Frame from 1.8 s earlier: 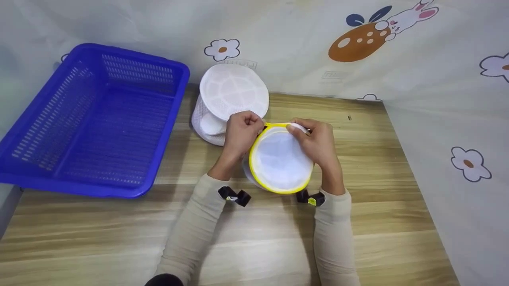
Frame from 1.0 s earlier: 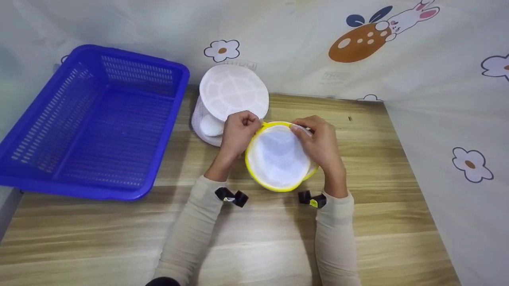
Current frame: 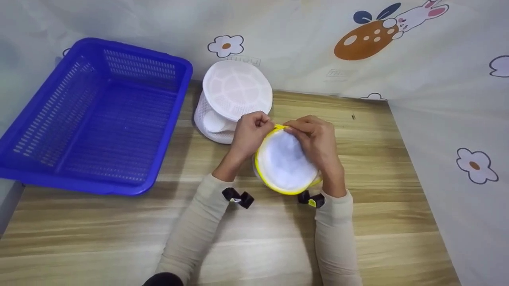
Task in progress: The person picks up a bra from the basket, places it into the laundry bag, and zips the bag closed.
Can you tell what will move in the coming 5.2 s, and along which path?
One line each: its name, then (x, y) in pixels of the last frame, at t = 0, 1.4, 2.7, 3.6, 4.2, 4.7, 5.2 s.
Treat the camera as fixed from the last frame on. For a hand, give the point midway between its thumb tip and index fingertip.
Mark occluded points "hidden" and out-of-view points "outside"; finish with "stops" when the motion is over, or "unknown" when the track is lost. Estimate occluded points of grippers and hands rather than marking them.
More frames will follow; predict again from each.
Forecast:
right hand: (284, 128) (288, 125) (291, 123) (294, 121) stops

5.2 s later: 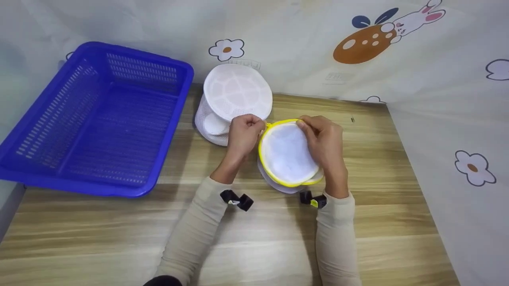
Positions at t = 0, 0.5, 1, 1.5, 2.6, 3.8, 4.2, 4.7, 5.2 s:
right hand: (295, 122) (280, 124) (278, 127) (281, 127) (284, 125) (294, 123) (296, 122) stops

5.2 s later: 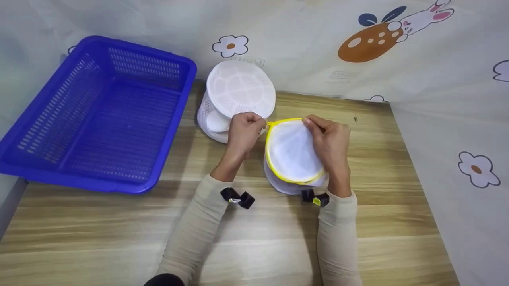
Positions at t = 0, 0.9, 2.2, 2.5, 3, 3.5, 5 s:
right hand: (303, 120) (304, 119) (309, 118) (310, 119) (310, 118) (292, 120) (287, 125)

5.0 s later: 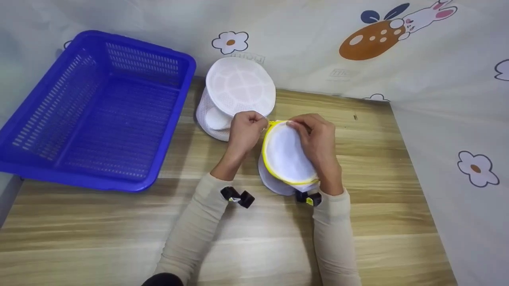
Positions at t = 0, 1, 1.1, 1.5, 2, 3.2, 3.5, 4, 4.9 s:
right hand: (287, 123) (292, 122) (292, 122) (294, 121) (294, 120) (298, 120) stops

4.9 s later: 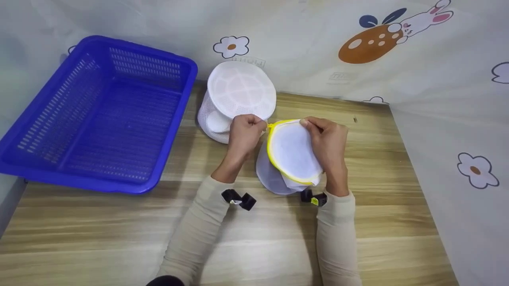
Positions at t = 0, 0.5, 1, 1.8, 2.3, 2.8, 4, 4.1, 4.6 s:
white mesh laundry bag with yellow zipper: (291, 156) (292, 155) (293, 155) (288, 159) (282, 161) stops
right hand: (301, 122) (303, 122) (305, 121) (290, 128) (281, 130) (275, 132) (282, 132) stops

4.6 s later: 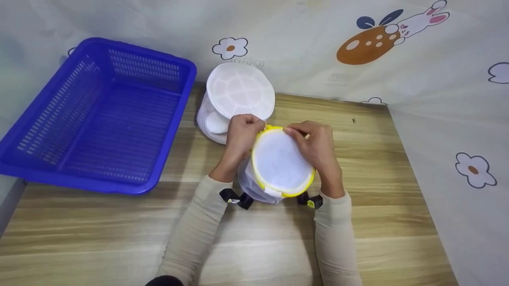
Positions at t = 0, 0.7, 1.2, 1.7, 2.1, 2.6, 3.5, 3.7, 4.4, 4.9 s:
right hand: (284, 131) (290, 129) (292, 128) (296, 127) (298, 126) (292, 126) (281, 132) (283, 132) (287, 129) (289, 130)

